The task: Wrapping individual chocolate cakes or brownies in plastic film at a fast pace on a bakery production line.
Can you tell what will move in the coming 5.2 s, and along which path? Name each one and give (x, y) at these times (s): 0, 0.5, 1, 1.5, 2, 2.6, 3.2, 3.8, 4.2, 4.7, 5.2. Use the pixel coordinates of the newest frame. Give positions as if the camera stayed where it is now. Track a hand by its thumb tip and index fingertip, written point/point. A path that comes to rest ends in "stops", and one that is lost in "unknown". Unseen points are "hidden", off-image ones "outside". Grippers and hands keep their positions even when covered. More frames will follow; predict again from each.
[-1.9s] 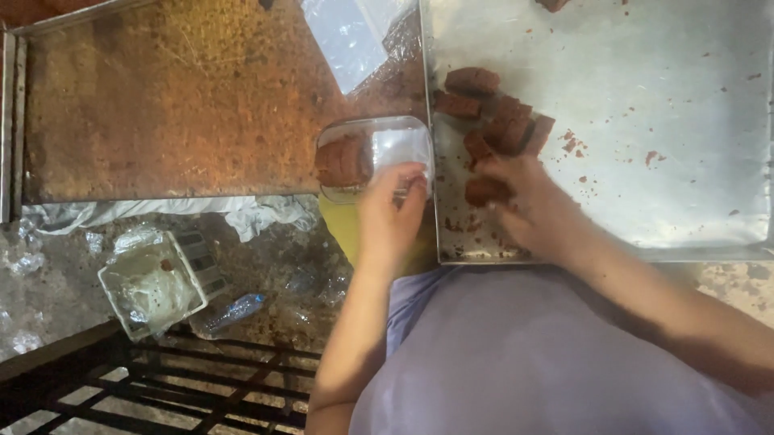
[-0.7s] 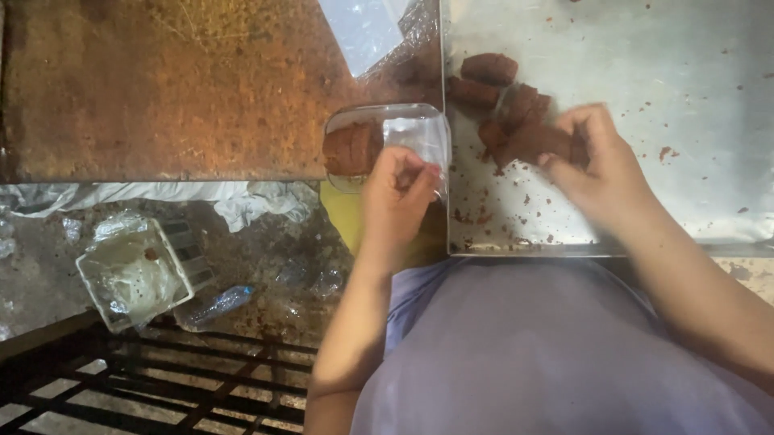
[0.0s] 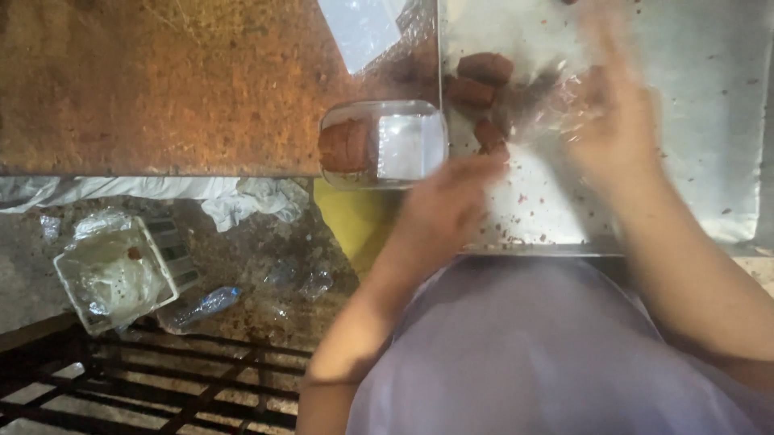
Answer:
chocolate cake slice: (535, 122) (537, 127) (487, 161) hidden hidden hidden hidden hidden hidden hidden hidden
chocolate cake slice: (513, 107) (513, 107) (513, 107) (513, 107) (533, 86) (508, 145) hidden hidden hidden hidden hidden
chocolate cake slice: (489, 135) (489, 135) (489, 135) (489, 135) (489, 135) (489, 135) (489, 135) (486, 158) hidden hidden hidden
chocolate cake slice: (485, 68) (485, 68) (485, 68) (485, 68) (485, 68) (485, 68) (485, 68) (485, 68) (485, 68) (494, 87) (507, 140)
clear plastic wrapper: hidden (409, 141) (462, 123) hidden hidden hidden hidden hidden hidden hidden hidden
clear plastic wrapper: hidden hidden hidden (409, 138) (409, 137) (466, 133) hidden hidden hidden hidden hidden
clear plastic wrapper: hidden hidden hidden hidden hidden hidden (408, 141) (441, 135) hidden hidden hidden
clear plastic wrapper: hidden hidden hidden hidden hidden hidden hidden hidden (407, 145) (408, 142) (483, 120)
left hand: (484, 199)/(504, 170) (423, 162)/(424, 156) (464, 170)/(481, 129) (436, 168)/(441, 155) (422, 157)/(415, 164) (470, 187)/(490, 152) (434, 163)/(430, 164) (466, 176)/(471, 140) (431, 175)/(431, 165) (424, 179)/(435, 161) (509, 189)/(531, 148)
right hand: (600, 31)/(587, 27) (523, 147)/(538, 127) (477, 177)/(479, 148) (620, 65)/outside (540, 98)/(555, 68) (484, 171)/(485, 105) (494, 163)/(502, 113) (477, 181)/(465, 113) unknown

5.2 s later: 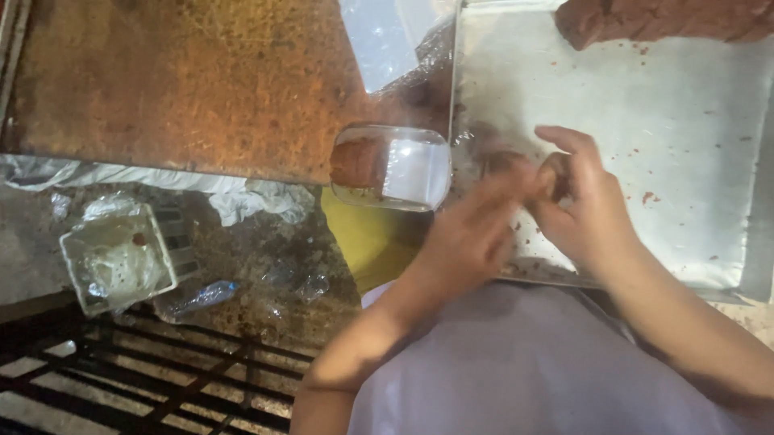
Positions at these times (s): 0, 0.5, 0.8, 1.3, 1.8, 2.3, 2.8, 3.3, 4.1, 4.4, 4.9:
chocolate cake slice: (482, 132) (486, 142) (511, 111) (517, 188) hidden hidden hidden hidden hidden hidden hidden
chocolate cake slice: (573, 24) (573, 24) (573, 24) (573, 24) (572, 25) (491, 141) (502, 190) hidden hidden hidden hidden
chocolate cake slice: hidden hidden hidden hidden hidden hidden hidden hidden (566, 176) (553, 204) (529, 213)
clear plastic wrapper: hidden (418, 161) (419, 165) (483, 164) hidden hidden hidden hidden hidden hidden hidden
clear plastic wrapper: hidden hidden hidden hidden (422, 168) (419, 172) (500, 181) hidden hidden hidden hidden
clear plastic wrapper: hidden hidden hidden hidden hidden hidden hidden hidden (417, 165) (421, 173) (488, 205)
left hand: (509, 217)/(532, 182) (445, 182)/(441, 184) (430, 180)/(427, 181) (484, 205)/(503, 173) (446, 195)/(443, 198) (439, 198)/(457, 174) (515, 233)/(540, 207) (515, 247)/(518, 233) (445, 187)/(449, 179) (439, 198)/(440, 192) (479, 219)/(502, 193)
right hand: (517, 195)/(531, 140) (512, 151)/(506, 131) (516, 130)/(533, 94) (498, 201)/(505, 144) (584, 43)/outside (493, 156)/(490, 126) (505, 196)/(514, 146) (692, 3)/(689, 5) (564, 201)/(547, 141) (560, 219)/(563, 191) (535, 229)/(558, 212)

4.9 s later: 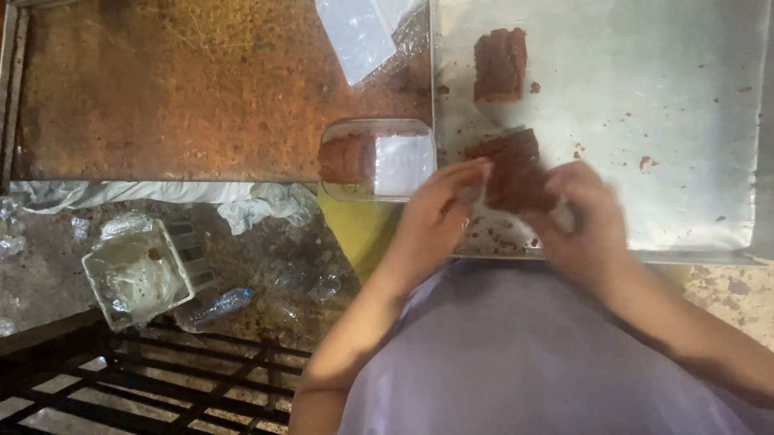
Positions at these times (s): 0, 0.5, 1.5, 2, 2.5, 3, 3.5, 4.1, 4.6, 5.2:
chocolate cake slice: (519, 187) (547, 199) hidden hidden hidden hidden hidden hidden hidden hidden
chocolate cake slice: (525, 145) (525, 145) (525, 181) (550, 152) (530, 160) (635, 18) hidden hidden hidden hidden
chocolate cake slice: (507, 149) (507, 149) (507, 149) (507, 149) (507, 149) (507, 149) (507, 149) (493, 173) (550, 108) hidden
chocolate cake slice: (489, 152) (489, 152) (489, 152) (489, 152) (489, 152) (489, 152) (489, 152) (489, 152) (489, 152) (503, 130)
clear plastic wrapper: (474, 181) (548, 185) hidden hidden hidden hidden hidden hidden hidden hidden
clear plastic wrapper: hidden hidden (511, 140) (534, 131) (509, 134) (653, 31) hidden hidden hidden hidden
clear plastic wrapper: hidden hidden hidden hidden hidden (406, 150) (402, 154) (470, 124) (569, 112) hidden
clear plastic wrapper: hidden hidden hidden hidden hidden hidden hidden hidden (394, 150) (414, 159)
left hand: (467, 197)/(487, 168) (498, 223)/(520, 201) (500, 197)/(525, 153) (539, 214)/(572, 188) (528, 177)/(539, 155) (442, 172)/(448, 158) (420, 175)/(422, 172) (465, 182)/(484, 148) (433, 179)/(442, 150) (444, 188)/(455, 167)
right hand: (527, 203)/(547, 182) (572, 181)/(555, 149) (518, 205)/(513, 187) (538, 190)/(547, 186) (532, 195)/(544, 168) (641, 147)/(670, 76) (561, 164)/(556, 126) (488, 201)/(478, 160) (594, 133)/(595, 145) (526, 157)/(549, 115)

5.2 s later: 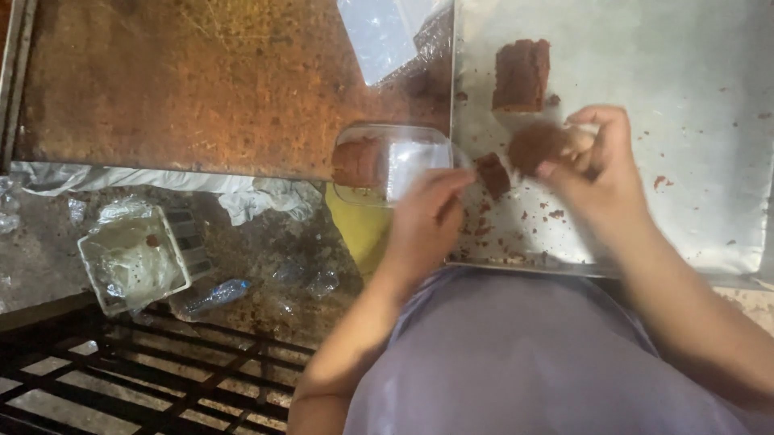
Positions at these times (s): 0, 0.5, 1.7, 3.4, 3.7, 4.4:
chocolate cake slice: (537, 149) (536, 188) hidden hidden hidden hidden
chocolate cake slice: (492, 175) (492, 175) (494, 165) (514, 159) hidden hidden
chocolate cake slice: (518, 97) (518, 97) (518, 97) (518, 97) (518, 97) (502, 175)
clear plastic wrapper: (433, 166) (521, 164) hidden hidden hidden hidden
clear plastic wrapper: hidden hidden (420, 162) (517, 157) hidden hidden
clear plastic wrapper: hidden hidden hidden hidden (418, 161) (448, 149)
left hand: (461, 197)/(473, 176) (526, 229)/(547, 206) (434, 192)/(439, 185) (512, 220)/(542, 202) (445, 183)/(443, 175) (481, 188)/(493, 147)
right hand: (545, 170)/(573, 130) (555, 212)/(568, 138) (505, 184)/(510, 180) (531, 173)/(519, 140) unknown

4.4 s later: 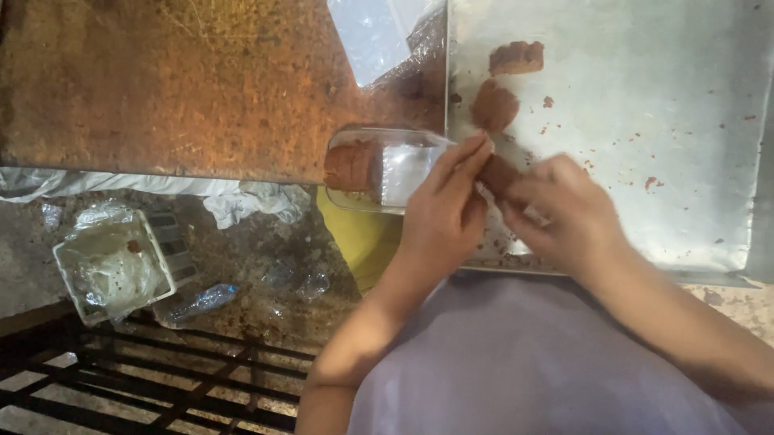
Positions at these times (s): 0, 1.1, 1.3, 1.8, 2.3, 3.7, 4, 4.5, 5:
chocolate cake slice: (493, 106) (493, 106) (493, 106) (567, 83) (516, 199) (585, 151) hidden hidden hidden
chocolate cake slice: (516, 58) (516, 58) (516, 58) (516, 58) (516, 58) (516, 58) (516, 58) (508, 87) (520, 138)
clear plastic wrapper: (445, 152) (633, 99) hidden hidden hidden hidden hidden hidden hidden
clear plastic wrapper: hidden (400, 168) (418, 160) (419, 167) (497, 153) (563, 144) hidden hidden hidden
left hand: (480, 192)/(491, 150) (460, 179)/(463, 174) (436, 186)/(439, 195) (429, 181)/(433, 180) (492, 196)/(509, 163) (569, 248)/(593, 228) (444, 180)/(441, 169) (434, 188)/(435, 184) (431, 179)/(437, 176)
right hand: (510, 214)/(510, 205) (649, 135)/(636, 134) (622, 88)/(628, 53) (586, 78)/(576, 65) (492, 215)/(497, 180) (564, 176)/(582, 136) (667, 94)/(745, 21) (511, 96)/(501, 65) (521, 159)/(527, 107)

